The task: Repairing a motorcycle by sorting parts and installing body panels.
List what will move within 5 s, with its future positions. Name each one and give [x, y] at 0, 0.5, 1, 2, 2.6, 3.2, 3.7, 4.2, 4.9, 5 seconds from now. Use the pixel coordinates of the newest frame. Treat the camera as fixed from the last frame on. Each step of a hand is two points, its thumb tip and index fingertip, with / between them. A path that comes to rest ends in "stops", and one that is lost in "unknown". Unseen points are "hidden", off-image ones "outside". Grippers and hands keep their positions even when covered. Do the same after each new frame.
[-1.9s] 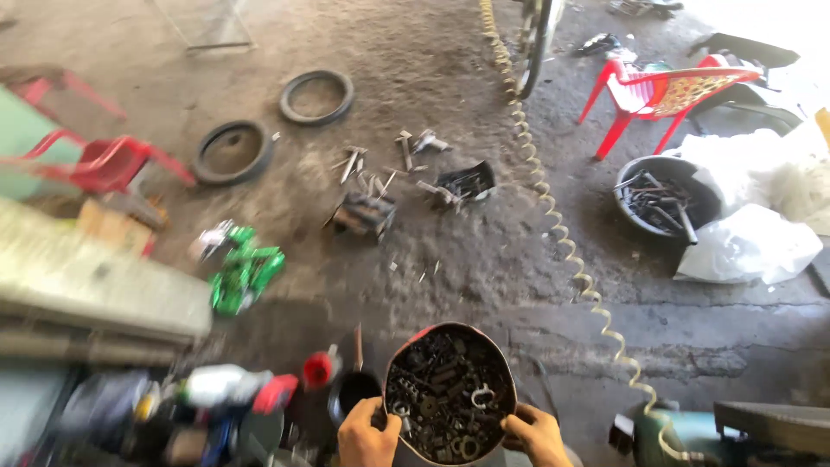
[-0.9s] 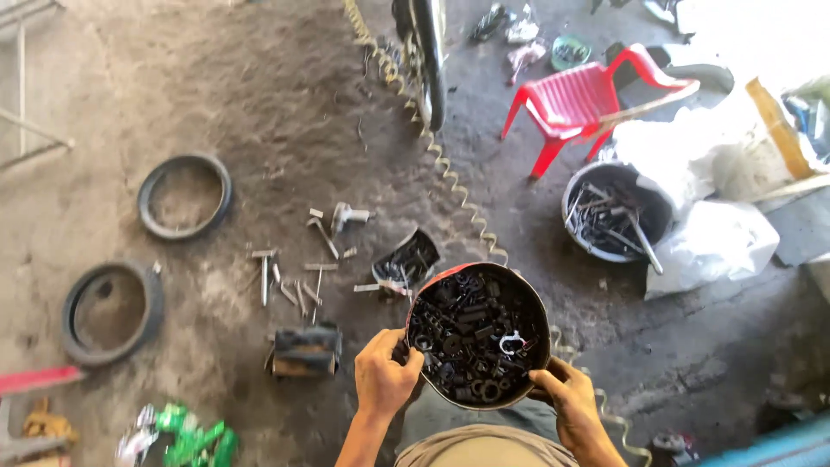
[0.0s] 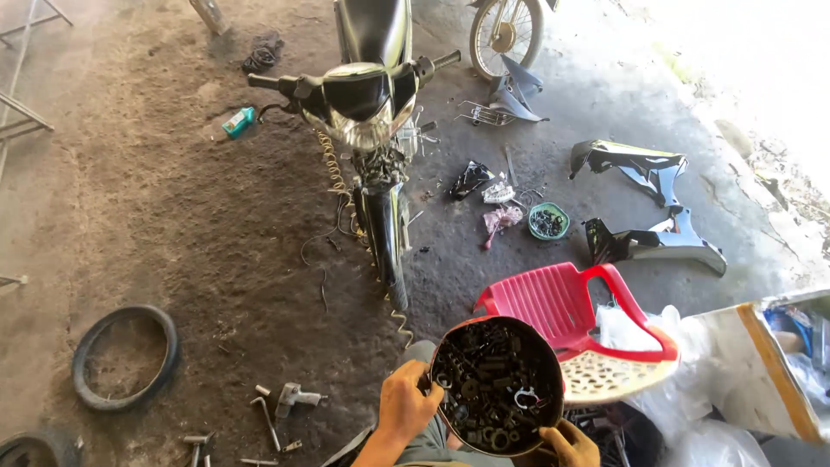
round red tin of bolts: [497, 385] [515, 261] [517, 176] [456, 224] stops
left hand: [436, 383]/[429, 377] [461, 222]/[458, 220] [470, 173]/[466, 172] [439, 236]/[431, 236] [435, 252]/[434, 252] [450, 243]/[450, 244] [452, 246]/[453, 245] [445, 238]/[445, 237] stops
right hand: [546, 432]/[545, 422] [551, 325]/[549, 323] [555, 218]/[551, 219] [477, 239]/[477, 243] [486, 254]/[483, 251] [479, 240]/[470, 235] [482, 241]/[466, 237] [488, 242]/[472, 236] [491, 246]/[481, 240] [490, 248]/[479, 241]

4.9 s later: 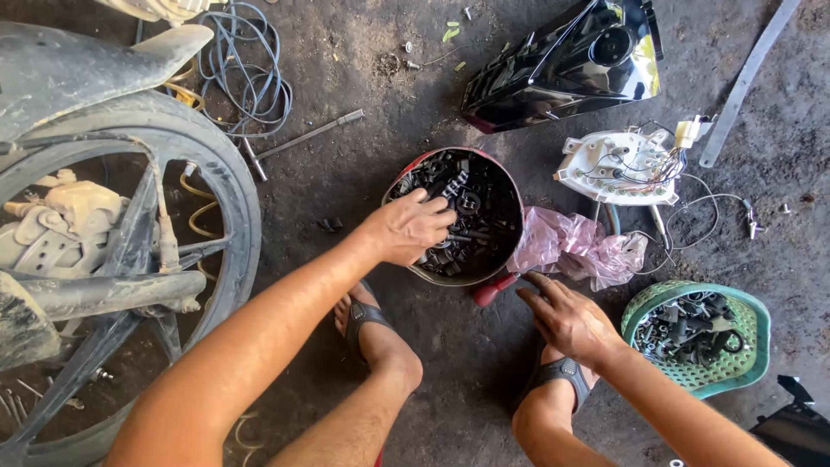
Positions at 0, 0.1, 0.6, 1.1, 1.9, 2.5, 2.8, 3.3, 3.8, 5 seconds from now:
pink plastic bag: [578, 246] [578, 246] [578, 246] [578, 246] [578, 246] [578, 246] [578, 246] [584, 249] [585, 255] [507, 305]
left hand: [423, 239]/[429, 230] [427, 248]/[424, 238] [448, 247]/[454, 243] [448, 230]/[468, 222] [428, 214]/[425, 217] [443, 234]/[438, 236] [471, 223]/[496, 209] [474, 232]/[493, 224] [451, 250]/[447, 255] [480, 337]/[492, 323]
right hand: [537, 318]/[521, 286] [530, 320]/[513, 289] [513, 333]/[496, 306] [515, 331]/[498, 305] [517, 332]/[500, 304] [548, 279]/[516, 246] [547, 287]/[529, 248] [567, 276]/[562, 264] [548, 316]/[536, 294] [523, 338]/[518, 302]

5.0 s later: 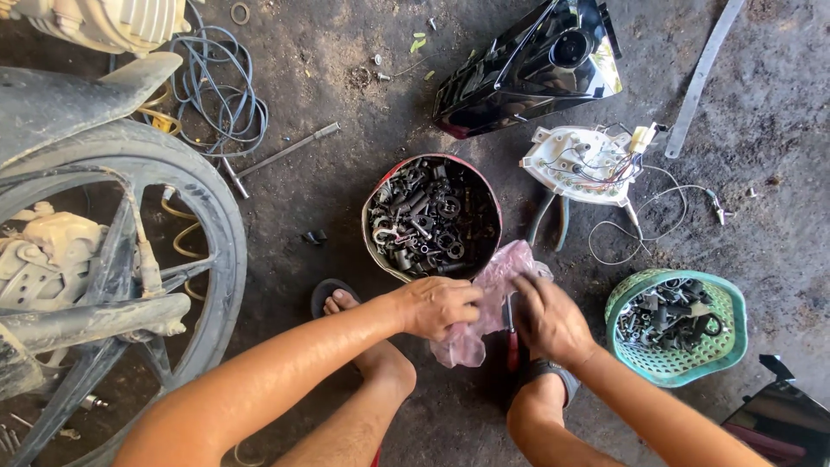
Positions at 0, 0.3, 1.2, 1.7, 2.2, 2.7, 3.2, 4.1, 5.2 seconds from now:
pink plastic bag: [490, 296] [497, 311] [554, 263] [537, 245] [540, 246] [539, 246] [552, 241] [574, 241] [565, 241]
left hand: [468, 329]/[478, 315] [477, 380]/[469, 357] [487, 338]/[471, 331] [514, 267]/[518, 266] [527, 219]/[528, 188] [494, 261]/[510, 250] [487, 263]/[487, 257] [541, 232]/[556, 226] [535, 238]/[545, 239]
right hand: [510, 327]/[503, 292] [532, 292]/[530, 273] [569, 268]/[632, 227] [544, 301]/[539, 276] [558, 294]/[586, 281] [590, 279]/[593, 279] [600, 264]/[589, 252] [548, 306]/[551, 301] [562, 260]/[570, 254]

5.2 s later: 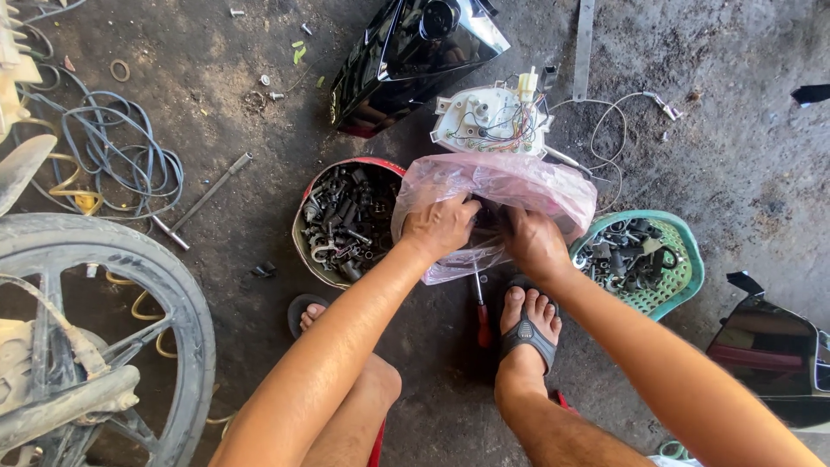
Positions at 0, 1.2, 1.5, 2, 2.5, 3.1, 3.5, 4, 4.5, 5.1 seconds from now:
glossy black front cover panel: [415, 57] [415, 57] [415, 57] [415, 57] [415, 57] [415, 57] [472, 50] [436, 51] hidden outside
left hand: [466, 213]/[477, 211] [443, 277]/[435, 233] [431, 283]/[420, 241] [431, 288]/[424, 252] [439, 257]/[457, 268] [409, 303]/[412, 321] [263, 369]/[301, 358] outside outside outside
right hand: [504, 225]/[510, 216] [478, 272]/[463, 250] [472, 276]/[450, 257] [472, 280]/[448, 260] [478, 329]/[481, 294] [628, 240]/[642, 203] [492, 34]/[506, 48] [503, 53]/[519, 41] unknown

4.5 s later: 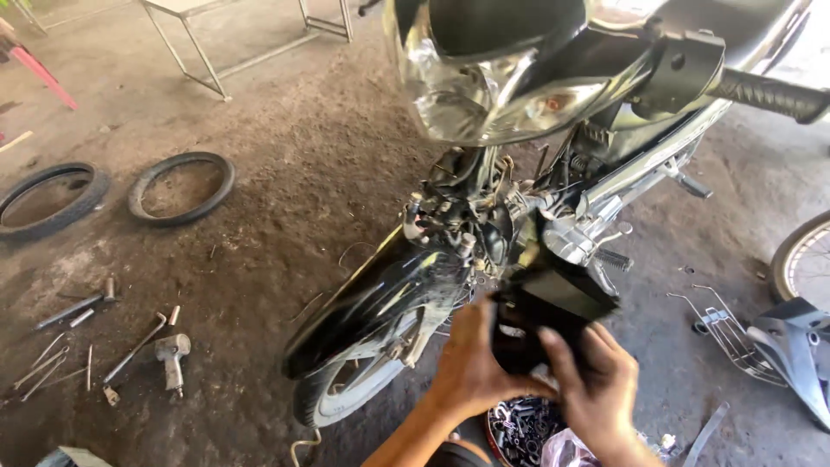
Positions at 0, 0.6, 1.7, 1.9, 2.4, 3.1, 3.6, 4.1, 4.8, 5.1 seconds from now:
glossy black front cover panel: [545, 311] [423, 219] [433, 201] [433, 200] [427, 198] [430, 202] [439, 204] [441, 199] [442, 193] [435, 197]
left hand: [557, 405]/[496, 293] [427, 289]/[378, 235] [440, 242]/[398, 201] [440, 240]/[398, 201] [433, 236]/[388, 193] [439, 239]/[398, 193] [449, 233]/[403, 200] [430, 240]/[403, 211] [436, 240]/[398, 207] [430, 235]/[393, 184]
right hand: [549, 338]/[564, 352] [441, 223]/[437, 236] [459, 215]/[451, 198] [457, 222]/[451, 198] [460, 231]/[448, 207] [442, 226]/[437, 224] [446, 230]/[440, 223] [466, 216]/[471, 217] [425, 241]/[426, 228] [477, 211]/[477, 206]

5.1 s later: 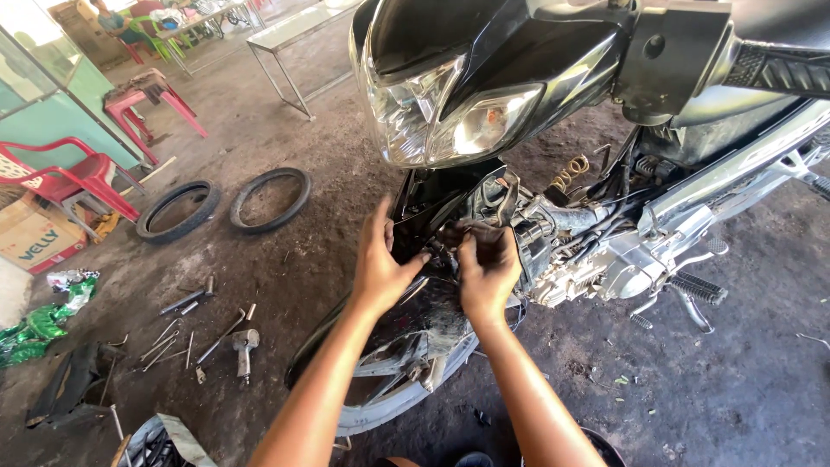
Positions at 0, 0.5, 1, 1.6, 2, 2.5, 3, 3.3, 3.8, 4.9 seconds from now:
left hand: [421, 252]/[382, 195] [436, 263]/[414, 204] [438, 253]/[419, 201] [439, 254]/[429, 212] [440, 254]/[432, 214] [440, 254]/[432, 208] [444, 255]/[431, 204] [441, 254]/[430, 200] [442, 255]/[436, 209] [443, 256]/[440, 213]
right hand: [466, 236]/[469, 230] [451, 240]/[456, 231] [447, 238]/[459, 234] [444, 252]/[449, 229] [446, 253]/[452, 227] [444, 253]/[447, 238] [454, 249]/[459, 222] [448, 252]/[455, 227] [451, 253]/[452, 237] [448, 245]/[456, 241]

